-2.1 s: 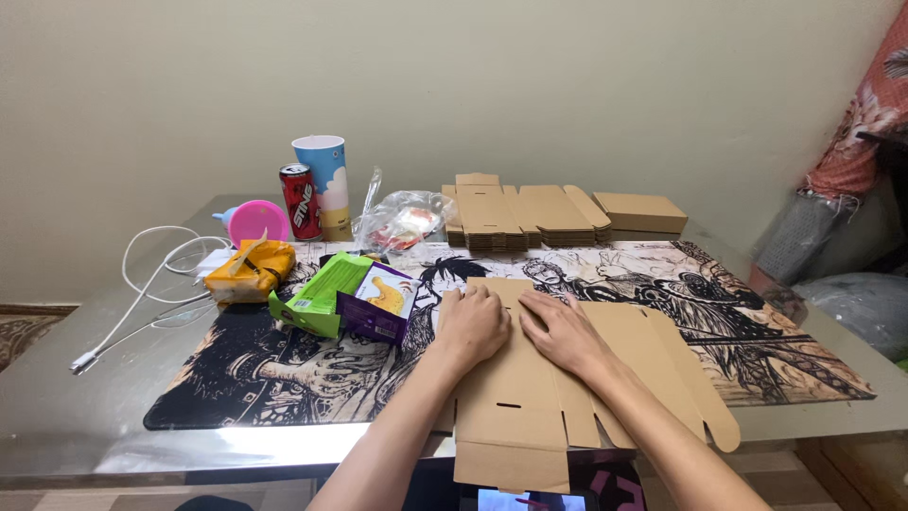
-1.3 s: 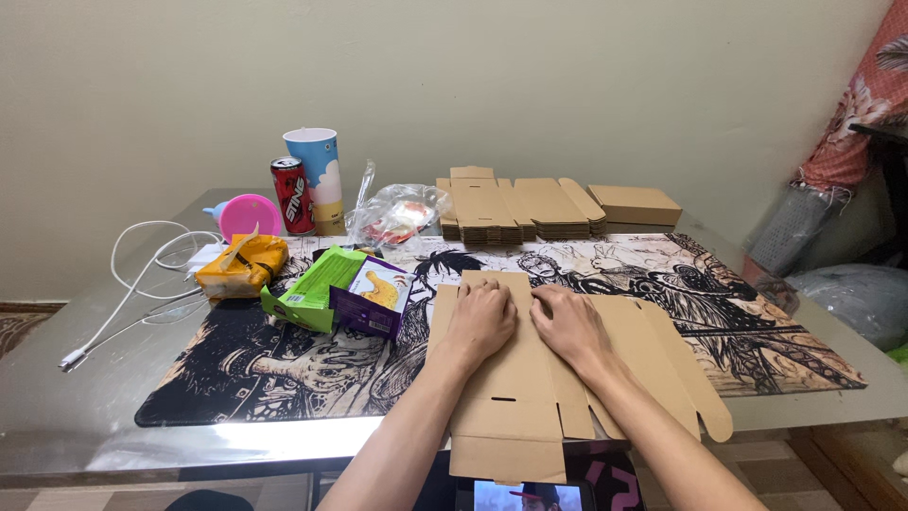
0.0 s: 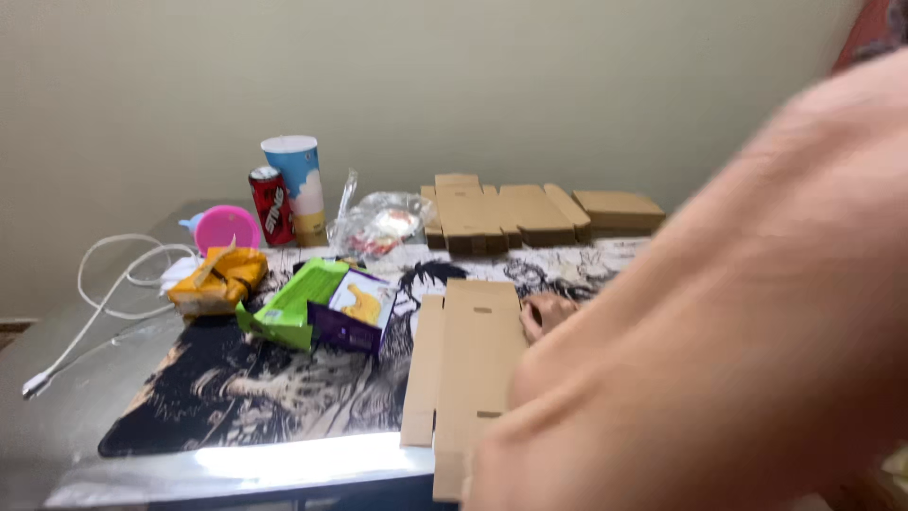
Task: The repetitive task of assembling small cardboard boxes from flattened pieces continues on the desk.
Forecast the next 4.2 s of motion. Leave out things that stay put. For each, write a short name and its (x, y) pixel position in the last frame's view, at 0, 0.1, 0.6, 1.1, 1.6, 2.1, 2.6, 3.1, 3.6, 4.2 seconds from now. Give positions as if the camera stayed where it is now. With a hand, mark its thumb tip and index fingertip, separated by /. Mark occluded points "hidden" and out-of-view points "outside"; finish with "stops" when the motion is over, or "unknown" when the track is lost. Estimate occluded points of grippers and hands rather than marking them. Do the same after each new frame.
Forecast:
flat brown cardboard box blank: (497, 369) (497, 369) (497, 369) (497, 369) (497, 369) (536, 365) (547, 364) (515, 367) stops
left hand: outside/(779, 425) (862, 366)/(750, 364) outside/(810, 133) unknown
right hand: (529, 304)/(527, 300) (534, 296)/(532, 291) (540, 283)/(540, 278) (551, 306)/(552, 303) (529, 316)/(533, 313) (522, 306)/(526, 315) (527, 318)/(516, 296) (506, 324)/(504, 303) (537, 332)/(524, 314) (554, 318)/(557, 322)

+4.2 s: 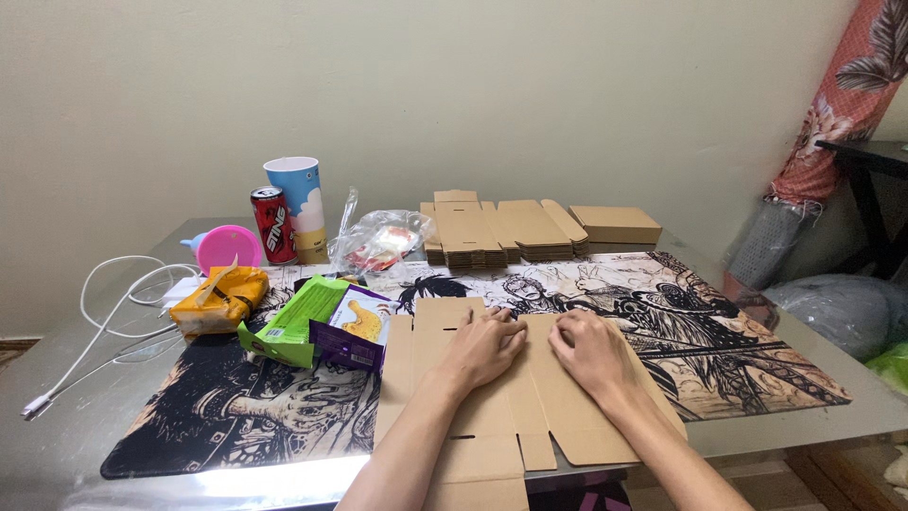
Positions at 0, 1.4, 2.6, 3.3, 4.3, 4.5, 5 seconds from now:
flat brown cardboard box blank: (521, 390) (522, 391) (525, 372) (529, 372) (545, 364) stops
left hand: (525, 340)/(524, 344) (544, 349)/(531, 355) (548, 348)/(524, 326) (557, 365)/(525, 325) (520, 370)/(503, 329) (520, 371)/(504, 331) (515, 360)/(498, 323)
right hand: (554, 335)/(557, 339) (592, 338)/(597, 350) (597, 344)/(594, 319) (585, 357)/(591, 329) (611, 345)/(618, 320) (581, 343)/(605, 323) (509, 341)/(523, 315)

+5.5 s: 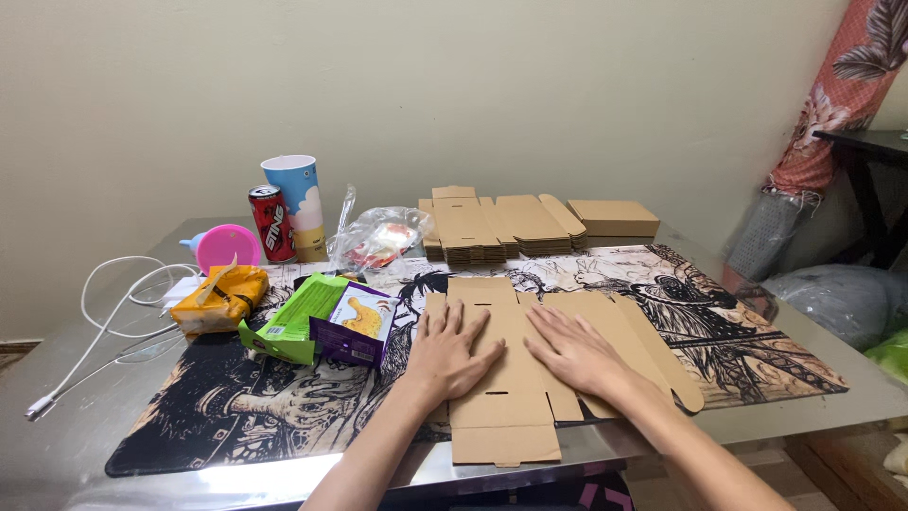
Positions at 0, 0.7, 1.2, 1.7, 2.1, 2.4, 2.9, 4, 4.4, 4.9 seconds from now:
flat brown cardboard box blank: (545, 359) (544, 359) (544, 358) (545, 359) (542, 354) (540, 355) (520, 353) (517, 342) stops
left hand: (505, 348)/(488, 316) (505, 348)/(486, 316) (531, 389)/(511, 335) (534, 401)/(512, 333) (520, 394)/(494, 332) (517, 392)/(488, 349) (480, 401)/(477, 398) (481, 403)/(478, 398) (482, 404)/(486, 383) (483, 403)/(487, 380)
right hand: (527, 348)/(529, 316) (542, 397)/(539, 322) (544, 402)/(539, 323) (562, 404)/(547, 329) (567, 395)/(562, 336) (601, 402)/(592, 346) (576, 390)/(570, 353) (578, 384)/(575, 381) (564, 384)/(566, 385) (551, 409)/(531, 378)

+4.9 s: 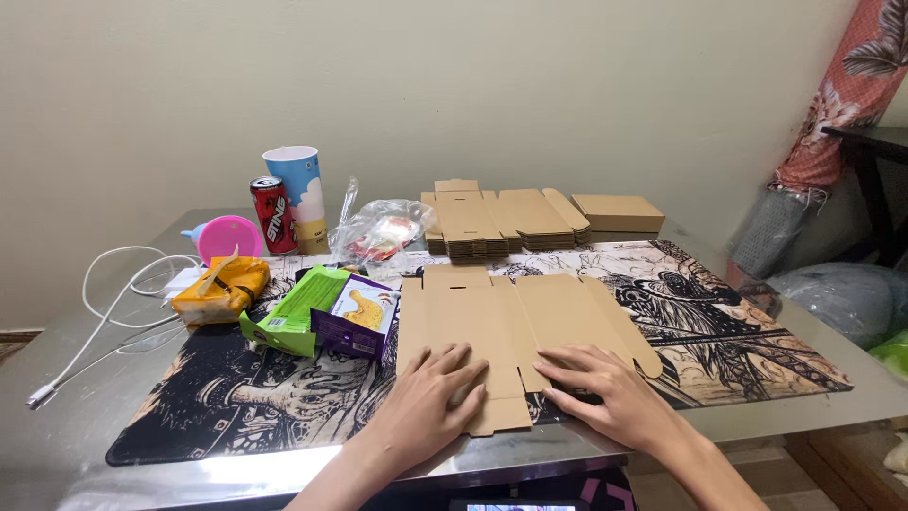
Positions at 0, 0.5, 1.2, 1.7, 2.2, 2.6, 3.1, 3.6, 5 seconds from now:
left hand: (485, 397)/(488, 374) (485, 398)/(477, 363) (485, 398)/(477, 364) (486, 399)/(474, 361) (487, 399)/(471, 359) (487, 399)/(472, 359) (488, 400)/(472, 360) (486, 400)/(478, 359) (487, 401)/(480, 363)
right hand: (552, 404)/(533, 373) (552, 401)/(535, 371) (552, 400)/(534, 370) (552, 399)/(537, 372) (558, 391)/(549, 381) (561, 384)/(557, 384) (562, 382)/(564, 388) (575, 376)/(576, 392) (563, 386)/(556, 373)

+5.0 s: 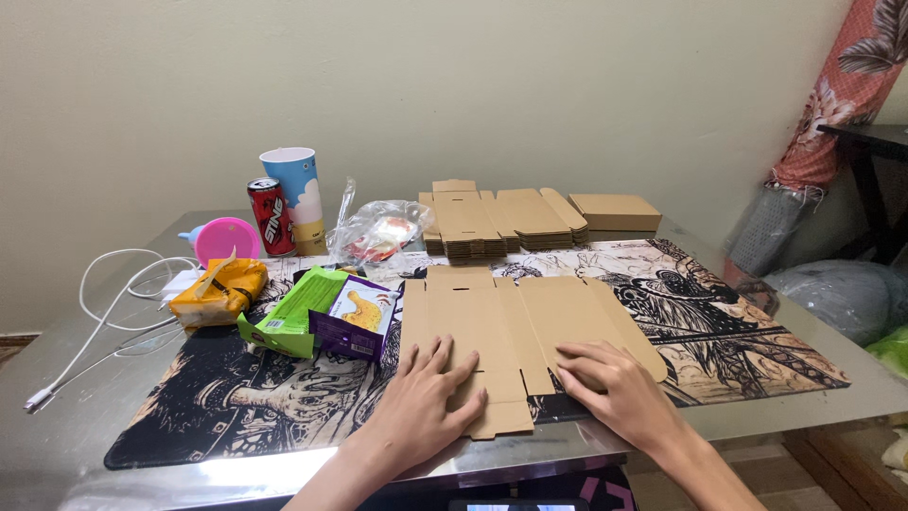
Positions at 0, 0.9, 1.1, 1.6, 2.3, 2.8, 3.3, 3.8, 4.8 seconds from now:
left hand: (485, 401)/(479, 363) (485, 409)/(484, 371) (484, 407)/(480, 369) (480, 399)/(455, 344) stops
right hand: (562, 386)/(555, 373) (507, 325)/(517, 321) (503, 324)/(508, 309) (502, 325)/(506, 301) (586, 319)/(593, 293) (583, 315)/(594, 329) (578, 313)/(589, 292) (591, 326)/(594, 306) (633, 344)/(631, 346)

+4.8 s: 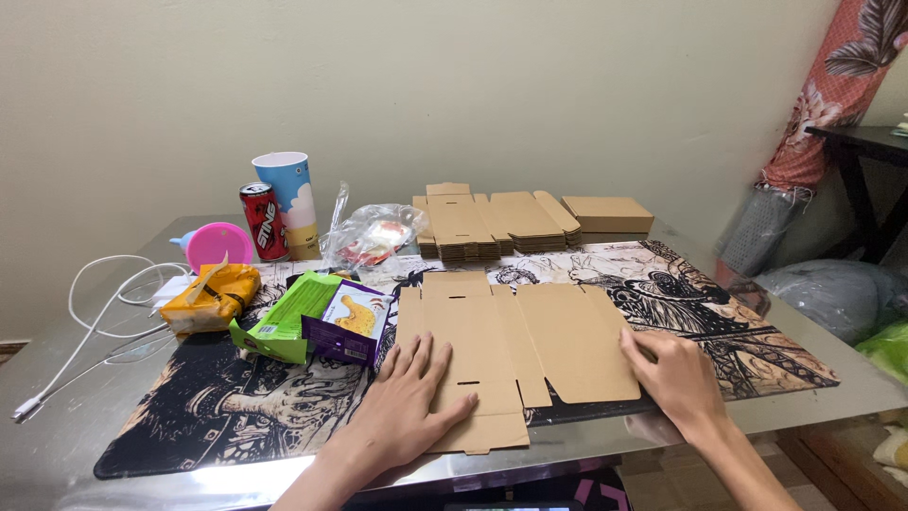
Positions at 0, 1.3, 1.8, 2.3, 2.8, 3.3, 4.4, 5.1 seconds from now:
right hand: (624, 346)/(623, 348) (654, 345)/(663, 387) (656, 345)/(659, 385) (659, 351)/(663, 375) (622, 364)/(639, 394) (602, 384)/(592, 387) (477, 330)/(473, 308) (483, 333)/(483, 302)

